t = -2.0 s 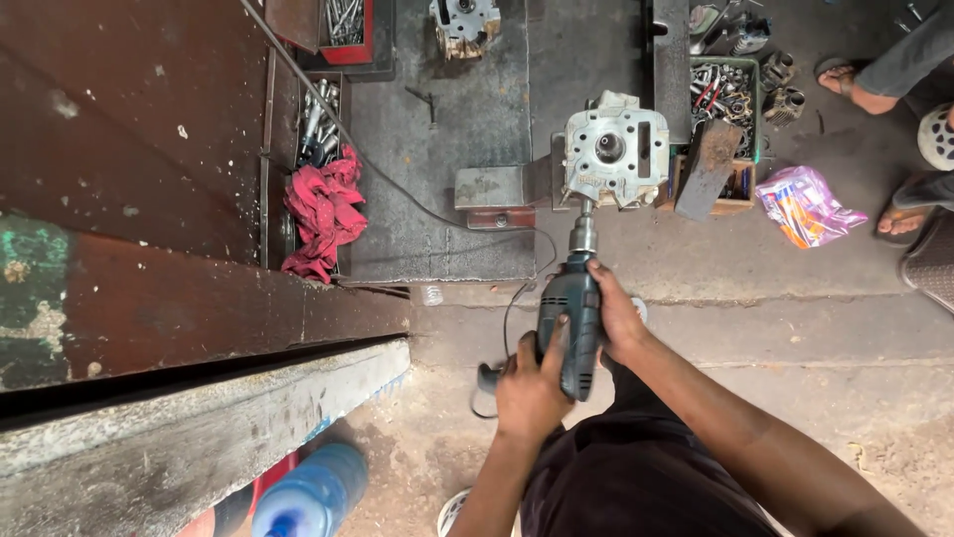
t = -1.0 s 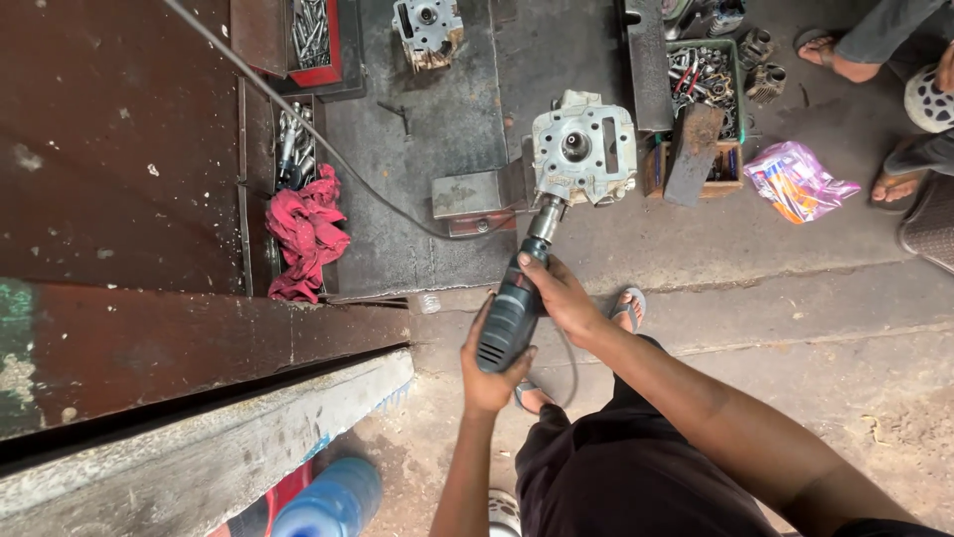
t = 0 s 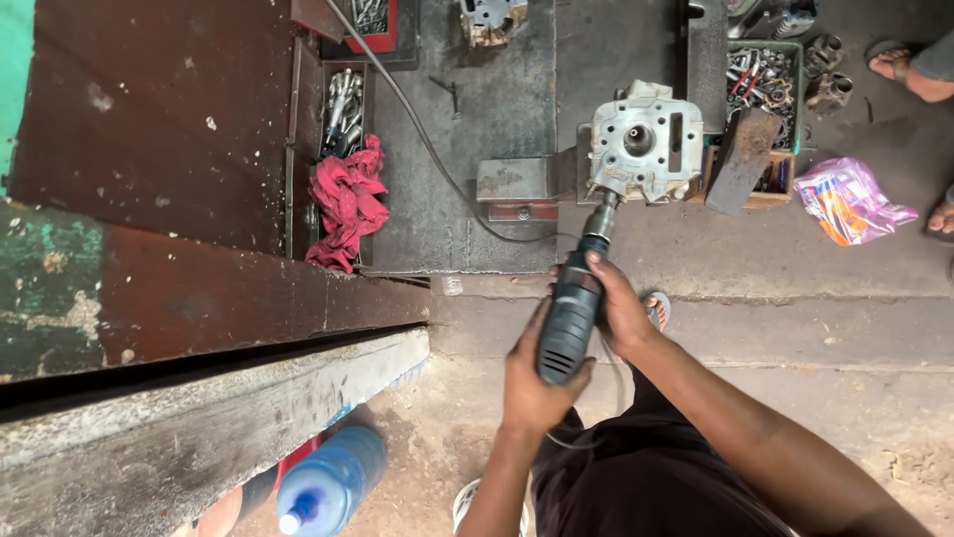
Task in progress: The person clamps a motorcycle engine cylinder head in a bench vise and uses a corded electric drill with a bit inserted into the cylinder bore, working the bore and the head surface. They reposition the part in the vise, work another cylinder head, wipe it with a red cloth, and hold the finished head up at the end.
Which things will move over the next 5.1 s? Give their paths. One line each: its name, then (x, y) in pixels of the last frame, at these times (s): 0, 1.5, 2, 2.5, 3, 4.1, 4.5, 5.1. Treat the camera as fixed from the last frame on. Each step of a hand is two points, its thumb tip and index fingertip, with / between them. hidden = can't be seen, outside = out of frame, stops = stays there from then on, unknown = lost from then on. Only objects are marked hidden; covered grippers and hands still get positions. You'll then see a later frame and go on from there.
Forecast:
dark teal corded electric drill: (574, 309) (574, 314) (575, 319) (584, 313) (614, 313) (535, 271) (553, 277) (539, 290)
left hand: (589, 364)/(546, 296) (569, 374)/(548, 299) (563, 374)/(548, 309) (575, 370)/(566, 306) (610, 362)/(611, 308) (532, 302)/(524, 289) (568, 327)/(525, 280) (555, 344)/(517, 299)
right hand: (586, 258)/(563, 266) (581, 248)/(582, 253) (580, 254)/(582, 248) (595, 248)/(592, 235) (616, 240)/(591, 227) (567, 219)/(564, 219) (578, 217)/(570, 218) (563, 228)/(559, 234)

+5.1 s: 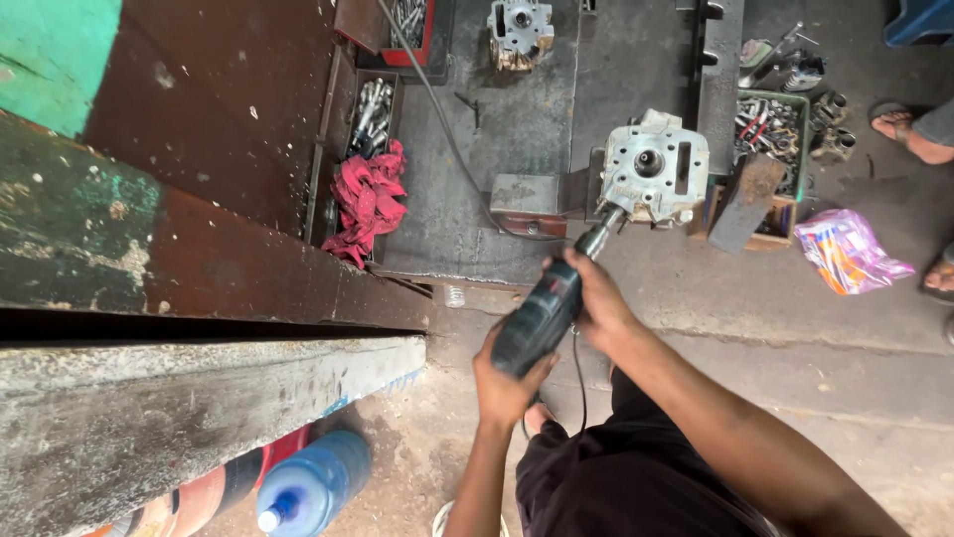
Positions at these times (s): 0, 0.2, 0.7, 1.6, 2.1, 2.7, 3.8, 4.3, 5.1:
dark teal corded electric drill: (544, 310) (521, 329) (571, 208) (638, 281) (634, 289) (508, 292) (445, 242) (465, 217) (465, 217)
whitish aluminium cylinder head: (654, 169) (654, 169) (654, 169) (654, 169) (654, 169) (654, 169) (654, 169) (654, 169) (672, 135)
steel bench vise handle: hidden hidden (652, 195) (652, 195) (652, 195) (652, 195) (652, 195) (652, 195) (669, 275)
left hand: (557, 362)/(522, 318) (530, 380)/(497, 334) (622, 216)/(574, 180) (681, 339)/(609, 298) (676, 358)/(607, 310) (536, 358)/(476, 327) (432, 266)/(442, 269) (523, 244)/(509, 245) (688, 219)/(598, 167)
right hand: (567, 253)/(564, 259) (551, 257)/(538, 266) (610, 178)/(556, 200) (619, 226)/(586, 249) (598, 204)/(587, 229) (505, 214)/(504, 230) (674, 326)/(664, 324) (717, 292)/(704, 305) (675, 345)/(683, 350)

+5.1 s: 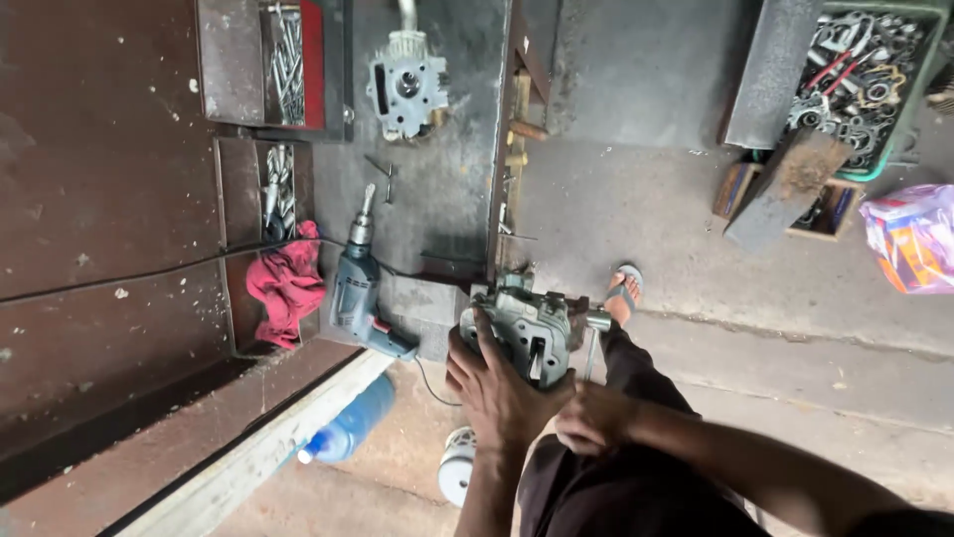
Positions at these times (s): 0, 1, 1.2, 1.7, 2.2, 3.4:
whitish aluminium cylinder head: (522, 331) (457, 399) (440, 402) (424, 407) (426, 405) outside
left hand: (567, 373)/(465, 310) (484, 378)/(419, 297) (473, 375)/(437, 302) (475, 387)/(434, 320) (476, 382)/(431, 327) outside
right hand: (568, 438)/(580, 437) (522, 393)/(538, 344) (519, 401)/(538, 346) (514, 398)/(536, 345) (525, 392)/(533, 343) (420, 535)/(370, 497)

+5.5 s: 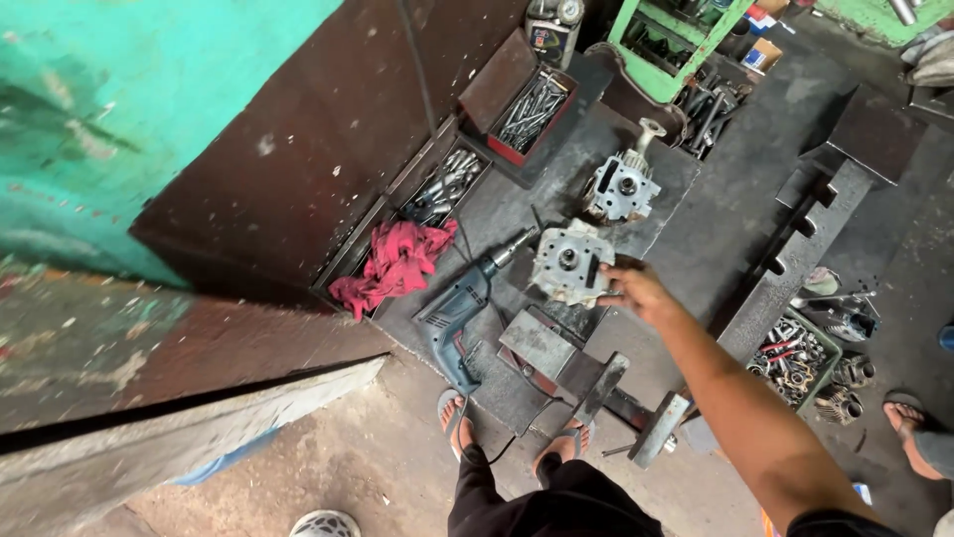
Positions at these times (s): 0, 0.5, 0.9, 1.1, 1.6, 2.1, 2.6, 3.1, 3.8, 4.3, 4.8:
grey cylinder head with intake pipe: (623, 188) (620, 169) (645, 208) (697, 310) (637, 448) (635, 437) (644, 424) (665, 415) (656, 412) (650, 414) (659, 410)
steel bench vise handle: (625, 447) (625, 447) (625, 447) hidden hidden hidden (604, 455) (636, 420) (648, 421) (623, 482) (803, 396)
right hand: (600, 264)/(601, 257) (585, 166)/(665, 154) (644, 192)/(670, 186) (698, 322)/(721, 297) (615, 441)/(696, 428) (706, 452)/(669, 429) (604, 466)/(560, 479) (642, 401)/(606, 406) (656, 442)/(615, 453) (576, 514)/(557, 507) (670, 436)/(677, 385)

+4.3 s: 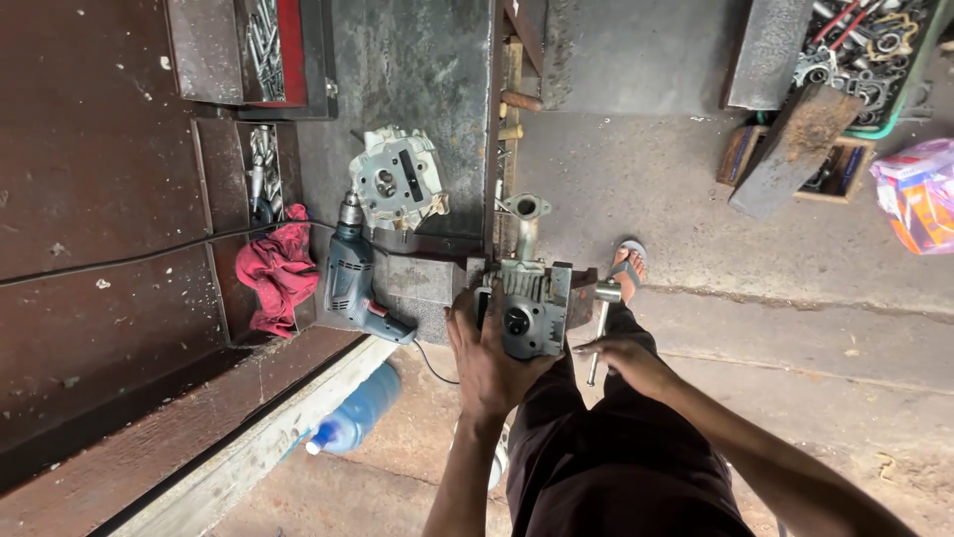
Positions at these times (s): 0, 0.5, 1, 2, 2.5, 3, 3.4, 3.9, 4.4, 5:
dark teal corded electric drill: (349, 272) (349, 272) (349, 272) (349, 272) (349, 272) (349, 272) (349, 272) (349, 272) (349, 272) (345, 243)
grey cylinder head with intake pipe: (523, 310) (522, 306) (520, 306) (525, 302) (507, 307) (487, 339) stops
red cloth: (277, 272) (277, 272) (277, 272) (277, 272) (277, 272) (269, 236) (285, 271) (358, 336) (360, 360) (246, 288)
steel bench vise handle: (599, 337) (624, 247) (623, 247) (621, 263) (600, 287) stops
left hand: (561, 360)/(495, 280) (561, 359)/(496, 284) (561, 360)/(489, 284) (531, 342)/(514, 300) (564, 356)/(498, 277) (290, 242)/(230, 235) (298, 316)/(263, 289) (332, 322)/(318, 299) (364, 359)/(305, 315) (353, 261)/(321, 239)
right hand: (604, 356)/(586, 355) (612, 282)/(620, 203) (595, 204)/(583, 167) (590, 224)/(597, 219) (644, 214)/(650, 203) (783, 282)/(789, 263) (420, 375)/(416, 328) (357, 338)/(355, 336) (366, 332)/(352, 320) (598, 375)/(601, 349)

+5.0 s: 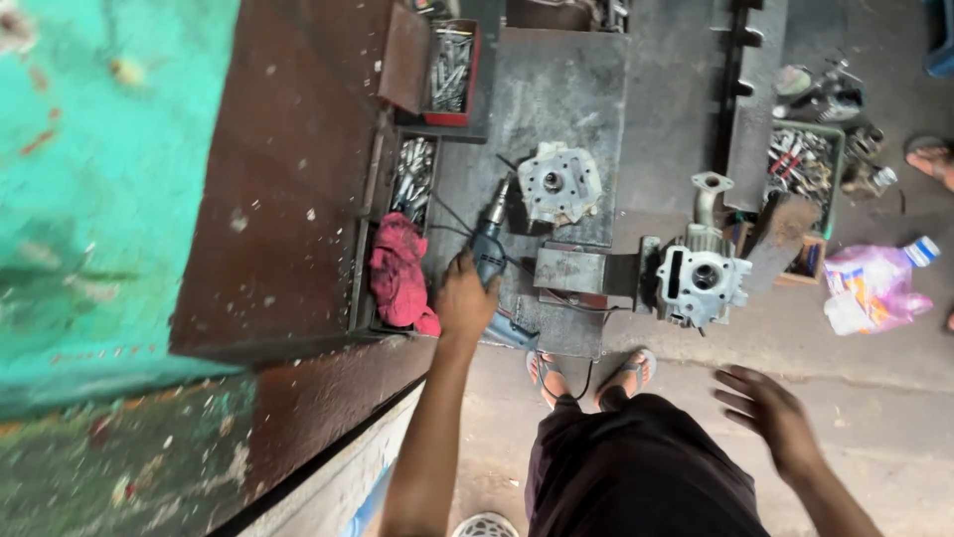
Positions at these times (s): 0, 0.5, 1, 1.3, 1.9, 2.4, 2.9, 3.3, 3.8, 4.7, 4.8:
dark teal corded electric drill: (486, 257) (492, 271) (546, 345) (608, 399) (634, 420) (631, 404) (623, 406) (643, 413) (658, 417) (676, 434) (678, 430)
left hand: (484, 277)/(456, 254) (515, 298)/(469, 264) (555, 367)/(518, 332) (626, 452)/(586, 396) (658, 483)/(607, 415) (649, 466)/(609, 399) (646, 465)/(610, 397) (666, 481)/(625, 399) (699, 484)/(638, 404) (722, 500)/(653, 419) (723, 503)/(649, 420)
right hand: (749, 375)/(727, 367) (856, 480)/(837, 467) (608, 374)/(595, 335) (616, 330)/(599, 332) (649, 345)/(631, 365) (658, 339)/(633, 356) (650, 337)/(626, 356) (657, 336)/(633, 359) (661, 336)/(635, 361) (665, 345)/(639, 359) (668, 346)/(642, 364)

